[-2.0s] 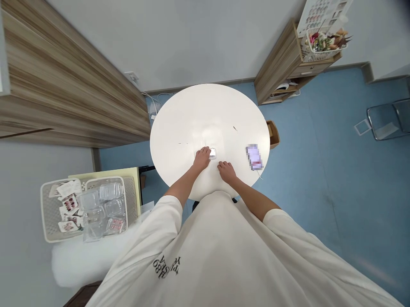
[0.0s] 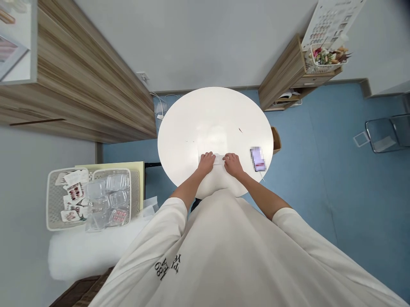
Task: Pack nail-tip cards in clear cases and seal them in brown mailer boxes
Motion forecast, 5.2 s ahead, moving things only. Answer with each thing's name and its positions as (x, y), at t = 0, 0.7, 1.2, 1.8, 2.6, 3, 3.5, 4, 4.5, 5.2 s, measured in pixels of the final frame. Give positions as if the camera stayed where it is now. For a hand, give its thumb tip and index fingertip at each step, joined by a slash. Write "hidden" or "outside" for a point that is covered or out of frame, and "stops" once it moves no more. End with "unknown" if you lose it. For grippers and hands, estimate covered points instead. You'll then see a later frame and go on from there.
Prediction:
small clear plastic case with nail-tip card: (218, 159) (214, 171) (213, 162) (215, 164) (214, 168) (216, 159) (216, 159) (214, 160) (213, 160) (205, 161)
translucent bubble wrap sheet: (217, 156) (212, 163) (212, 157) (213, 157) (213, 161) (214, 156) (215, 157) (212, 158) (212, 157) (206, 158)
left hand: (210, 164)/(214, 159) (211, 176)/(212, 170) (209, 165)/(211, 162) (209, 170)/(214, 158) (212, 172)/(212, 168) (209, 165)/(211, 154) (210, 166)/(211, 154) (208, 170)/(212, 160) (207, 174)/(213, 162) (200, 169)/(200, 160)
right hand: (227, 163)/(222, 160) (219, 175)/(215, 170) (217, 162)/(215, 161) (218, 162)/(217, 158) (218, 171)/(215, 167) (221, 159)/(220, 152) (222, 160)/(227, 157) (221, 160)/(226, 158) (220, 160)/(224, 155) (214, 162)/(212, 156)

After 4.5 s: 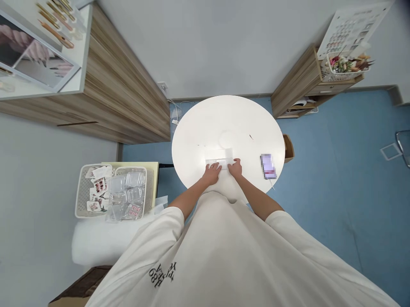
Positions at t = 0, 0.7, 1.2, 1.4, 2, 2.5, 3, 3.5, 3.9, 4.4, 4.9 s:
left hand: (216, 177)/(222, 167) (210, 172)/(210, 164) (211, 166)/(206, 164) (212, 165)/(210, 165) (220, 165)/(221, 165) (218, 167)/(222, 164) (217, 171)/(223, 161) (220, 176)/(222, 167) (218, 173)/(219, 168) (216, 176)/(219, 166) (216, 181)/(220, 167)
right hand: (230, 165)/(234, 160) (223, 167)/(222, 161) (223, 167)/(222, 161) (223, 167)/(222, 161) (224, 167)/(222, 161) (225, 170)/(222, 164) (227, 173)/(222, 164) (227, 175)/(223, 169) (224, 172)/(221, 170) (222, 162)/(222, 157) (224, 166)/(225, 163)

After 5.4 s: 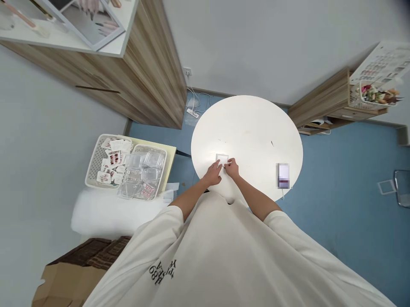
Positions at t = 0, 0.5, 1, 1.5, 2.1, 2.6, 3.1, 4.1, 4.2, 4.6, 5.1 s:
translucent bubble wrap sheet: (222, 159) (205, 153) stops
brown cardboard mailer box: (67, 286) (67, 286) (67, 286) (67, 286) (67, 286) (67, 286) (85, 275) (87, 267) (87, 267) (82, 274) (72, 283)
left hand: (219, 178)/(223, 165) (201, 170)/(205, 157) (201, 167)/(206, 157) (209, 176)/(212, 166) (217, 216)/(216, 205) (171, 260)/(166, 248) (110, 306)/(97, 301) outside/(106, 301) outside/(106, 302) outside outside
right hand: (227, 165)/(228, 162) (210, 163)/(208, 157) (213, 169)/(212, 162) (227, 179)/(225, 172) (229, 209)/(226, 202) (180, 242)/(176, 234) (114, 304)/(106, 301) (108, 296)/(108, 288) (108, 296)/(108, 288) (103, 299)/(99, 292) outside

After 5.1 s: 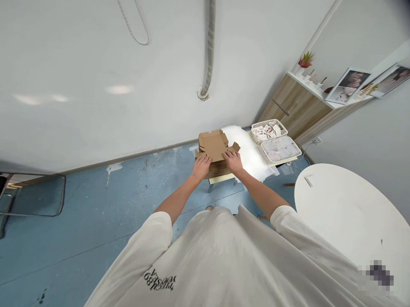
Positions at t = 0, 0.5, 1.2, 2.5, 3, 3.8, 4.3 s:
brown cardboard mailer box: (215, 146) (220, 139) (288, 159) (346, 211) (333, 207) (335, 212) (336, 213)
left hand: (207, 164)/(213, 158) (211, 157)/(218, 149) (284, 172)/(287, 166) (333, 206)/(335, 209) (318, 207)/(325, 207) (330, 215)/(333, 214) (329, 214)/(339, 215)
right hand: (228, 160)/(222, 153) (232, 153)/(228, 145) (301, 179)/(299, 168) (351, 229)/(346, 221) (336, 229)/(337, 224) (341, 224)/(337, 222) (365, 224)/(360, 223)

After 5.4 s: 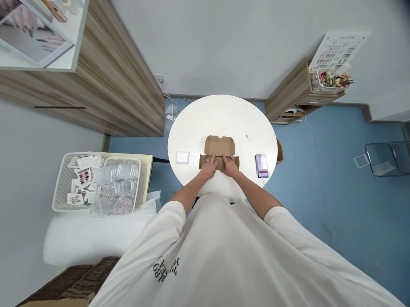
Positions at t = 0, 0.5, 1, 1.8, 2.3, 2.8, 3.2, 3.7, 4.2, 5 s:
left hand: (214, 172)/(218, 164) (203, 168)/(203, 157) (211, 169)/(210, 158) (211, 171)/(211, 166) (209, 170)/(214, 157) (209, 170)/(214, 157) (209, 171)/(214, 157) (209, 170)/(214, 157) (210, 171)/(214, 157) (195, 160)/(194, 154)
right hand: (222, 171)/(224, 154) (221, 171)/(224, 154) (222, 171)/(224, 154) (222, 172)/(223, 154) (222, 172)/(224, 154) (236, 172)/(238, 159) (232, 167)/(230, 157) (226, 171)/(226, 167) (222, 173)/(226, 169) (225, 171)/(224, 157)

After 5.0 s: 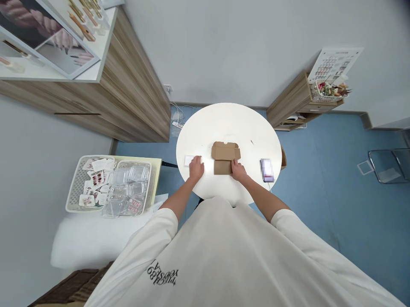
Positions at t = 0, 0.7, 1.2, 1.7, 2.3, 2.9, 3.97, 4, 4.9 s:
translucent bubble wrap sheet: (189, 160) (193, 161) (224, 166) (230, 167) (228, 167) (228, 166) (228, 166) (228, 166) hidden
left hand: (203, 164)/(202, 157) (191, 162)/(189, 160) (219, 166)/(218, 163) (223, 169)/(224, 164) (224, 173)/(228, 171) (218, 155)/(212, 147) (215, 150)/(218, 155) (216, 152)/(217, 156) (218, 169)/(216, 156)
right hand: (232, 174)/(231, 160) (232, 174)/(231, 161) (232, 174)/(231, 160) (230, 175)/(231, 161) (231, 173)/(232, 161) (240, 155)/(242, 149) (246, 152)/(237, 155) (244, 153)/(236, 156) (236, 168)/(237, 157)

